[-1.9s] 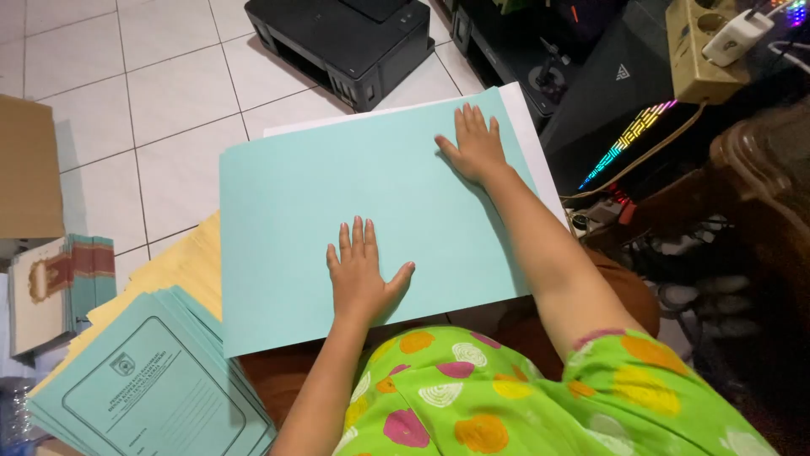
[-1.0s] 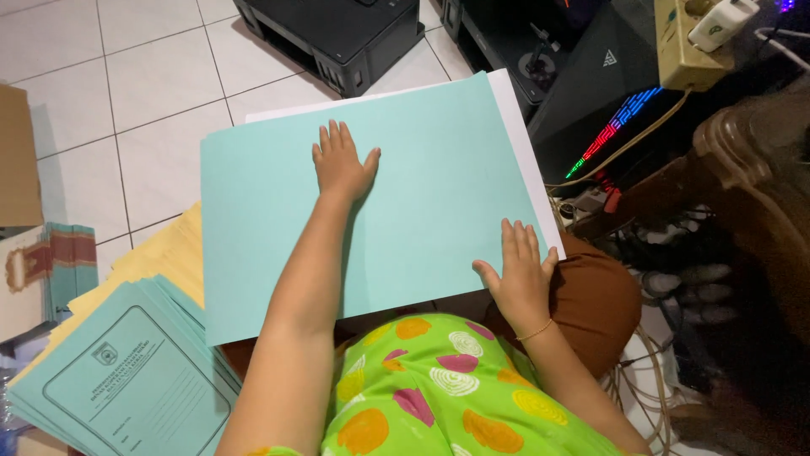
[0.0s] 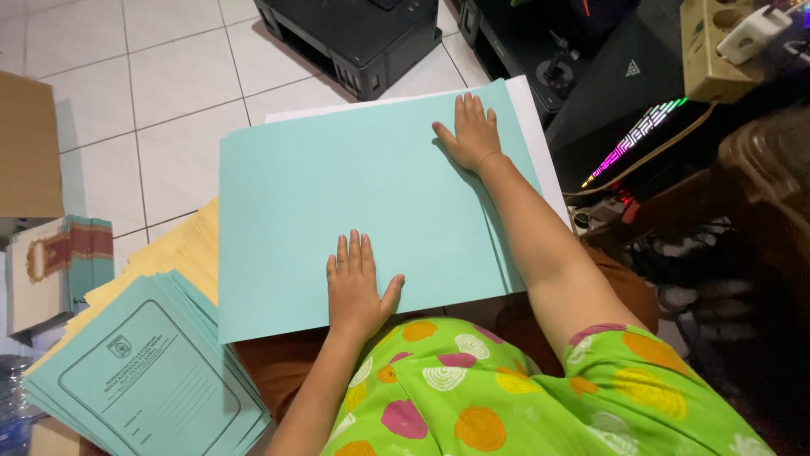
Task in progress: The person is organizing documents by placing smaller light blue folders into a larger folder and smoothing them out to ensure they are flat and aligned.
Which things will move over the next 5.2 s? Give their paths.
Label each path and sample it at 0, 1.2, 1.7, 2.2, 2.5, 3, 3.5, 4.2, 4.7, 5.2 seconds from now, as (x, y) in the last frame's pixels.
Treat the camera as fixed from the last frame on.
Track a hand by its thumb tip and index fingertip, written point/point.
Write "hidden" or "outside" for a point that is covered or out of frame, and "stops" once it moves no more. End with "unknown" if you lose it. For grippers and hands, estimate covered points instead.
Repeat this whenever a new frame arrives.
light blue paper folder: (359, 215) (349, 217) (320, 229) (370, 220) (390, 213) (398, 217) (398, 214) (395, 217) (398, 216) (393, 211)
left hand: (401, 274)/(366, 239) (383, 243)/(349, 207) (185, 294)/(175, 289) (370, 238)/(371, 211) (456, 243)/(446, 226) (388, 231)/(348, 205) (389, 233)/(348, 205) (374, 226)/(346, 205) stops
right hand: (431, 120)/(459, 98) (460, 264)/(477, 220) (434, 269)/(452, 224) (483, 196)/(472, 178) (465, 211)/(481, 177) (390, 197)/(397, 157) (413, 162)/(431, 137) (382, 220)/(372, 192) (417, 158)/(426, 136) (418, 287)/(413, 250)

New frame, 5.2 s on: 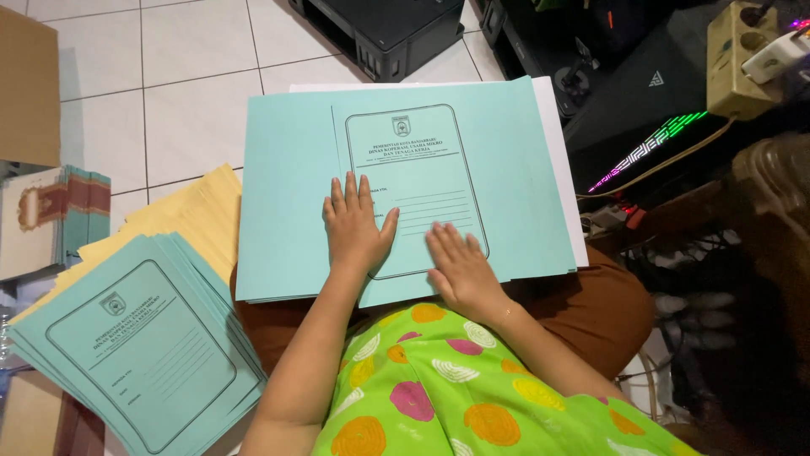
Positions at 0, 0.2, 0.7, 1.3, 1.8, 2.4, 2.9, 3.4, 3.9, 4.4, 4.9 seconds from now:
left hand: (396, 208)/(362, 181) (389, 208)/(362, 182) (396, 209)/(361, 181) (440, 160)/(414, 128) (390, 180)/(349, 159) (450, 233)/(437, 199) (385, 119)/(355, 99) (399, 248)/(367, 217) (448, 202)/(434, 172) (374, 123)/(347, 104) (393, 256)/(368, 225)
right hand: (430, 270)/(427, 234) (396, 220)/(390, 189) (433, 139)/(442, 118) (464, 247)/(466, 215) (464, 244)/(466, 213) stops

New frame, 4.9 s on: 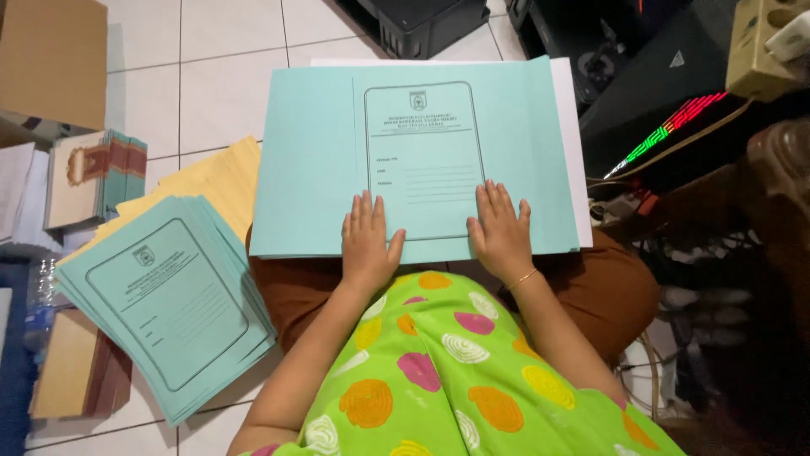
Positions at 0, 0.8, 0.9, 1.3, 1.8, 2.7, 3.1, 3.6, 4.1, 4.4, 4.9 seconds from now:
light blue paper folder: (424, 165) (305, 191) (232, 202) (133, 324) (160, 307) (207, 272) stops
light blue paper folder: (306, 165) (306, 165) (306, 165) (306, 165) (306, 165) (417, 154) (412, 156) (417, 153) (419, 153) (401, 155) (404, 155)
left hand: (402, 230)/(379, 199) (302, 249)/(288, 230) (242, 280)/(225, 263) (159, 401)/(139, 391) (218, 309)/(171, 299) (449, 194)/(417, 154) (450, 190)/(417, 152) (453, 151)/(413, 124) (446, 160)/(414, 130) (445, 204)/(411, 170) (443, 206)/(409, 171)
right hand: (470, 218)/(477, 189) (418, 200)/(411, 189) (354, 203)/(347, 197) (194, 296)/(213, 289) (299, 266)/(287, 255) (494, 162)/(520, 137) (491, 78)/(517, 63) (520, 227)/(560, 198) (519, 229)/(557, 193) (500, 223)/(532, 186) (490, 79)/(520, 63)

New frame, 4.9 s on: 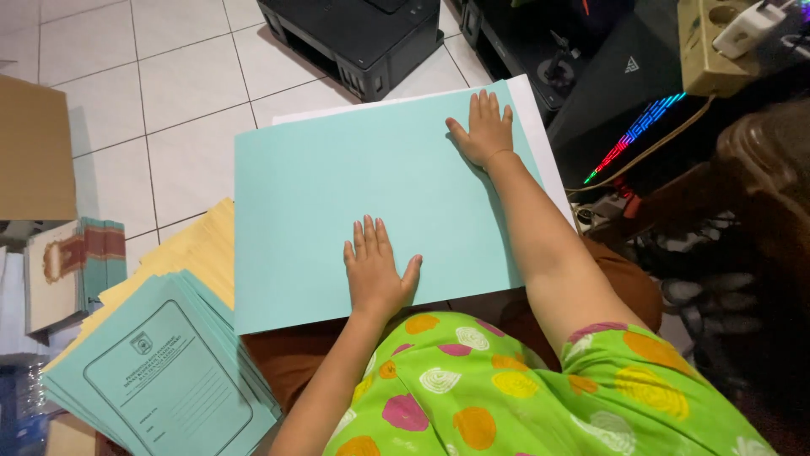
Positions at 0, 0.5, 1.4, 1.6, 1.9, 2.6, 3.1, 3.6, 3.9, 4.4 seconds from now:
light blue paper folder: (373, 206) (362, 214) (322, 219) (325, 221) (381, 214) (400, 207) stops
left hand: (418, 254)/(380, 223) (419, 190)/(375, 166) (196, 276)/(183, 266) (185, 248)/(185, 224) (391, 194)/(389, 172) (400, 234)/(364, 206) (399, 237)/(362, 205) (397, 237)/(360, 205) (379, 234)/(360, 203) (374, 237)/(359, 203)
right hand: (447, 118)/(475, 97) (481, 249)/(508, 213) (439, 248)/(467, 211) (439, 257)/(453, 214) (476, 223)/(483, 187) (462, 233)/(454, 190) (386, 132)/(404, 112) (461, 250)/(462, 219) (403, 263)/(395, 231) (403, 129)/(411, 107)

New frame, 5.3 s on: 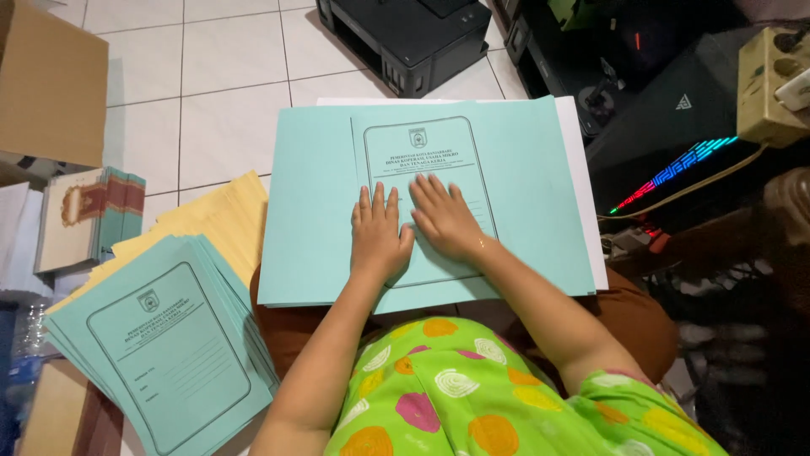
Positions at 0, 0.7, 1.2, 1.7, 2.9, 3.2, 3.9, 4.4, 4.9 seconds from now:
left hand: (405, 227)/(393, 191) (407, 226)/(392, 192) (460, 184)/(433, 150) (400, 172)/(368, 150) (399, 143)/(368, 125) (409, 228)/(372, 204) (452, 156)/(444, 127) (410, 206)/(376, 183) (375, 275)/(347, 254)
right hand: (413, 214)/(410, 185) (460, 189)/(469, 166) (471, 272)/(474, 238) (471, 270)/(475, 236) (470, 270)/(472, 235) (471, 271)/(473, 236) (469, 271)/(473, 236) (469, 270)/(473, 235) (508, 258)/(514, 232)

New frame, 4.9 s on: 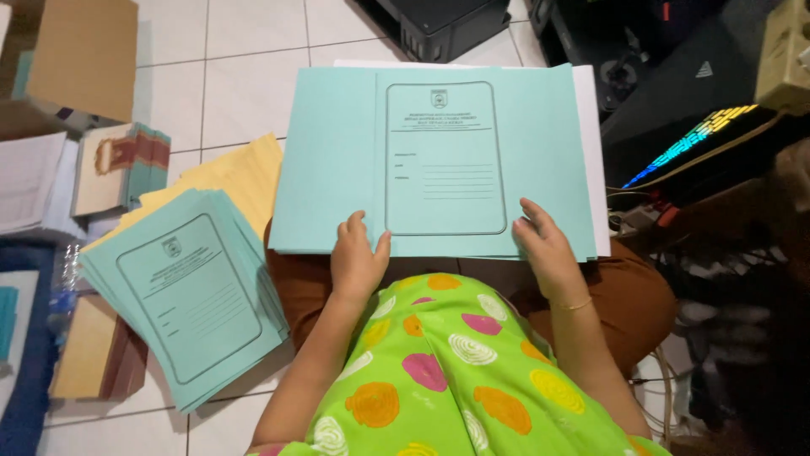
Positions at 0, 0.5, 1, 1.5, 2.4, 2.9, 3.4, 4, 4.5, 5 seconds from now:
light blue paper folder: (443, 162) (393, 173) (159, 290) (192, 290) (205, 272) stops
light blue paper folder: (329, 162) (329, 162) (329, 162) (329, 162) (329, 162) (425, 163) (431, 175) (411, 167) stops
left hand: (385, 236)/(360, 215) (346, 246)/(339, 232) (154, 390)/(137, 388) (199, 331)/(162, 333) (455, 206)/(424, 164) (455, 203)/(423, 163) (448, 212)/(412, 174) (458, 122)/(425, 94) (450, 225)/(422, 186) (450, 228)/(421, 187)
right hand: (518, 223)/(526, 199) (487, 213)/(475, 207) (218, 298)/(233, 290) (269, 288)/(274, 287) (515, 190)/(549, 170) (508, 105)/(532, 89) (519, 231)/(561, 206) (521, 240)/(543, 200) (501, 185)/(526, 164) (492, 129)/(516, 109)

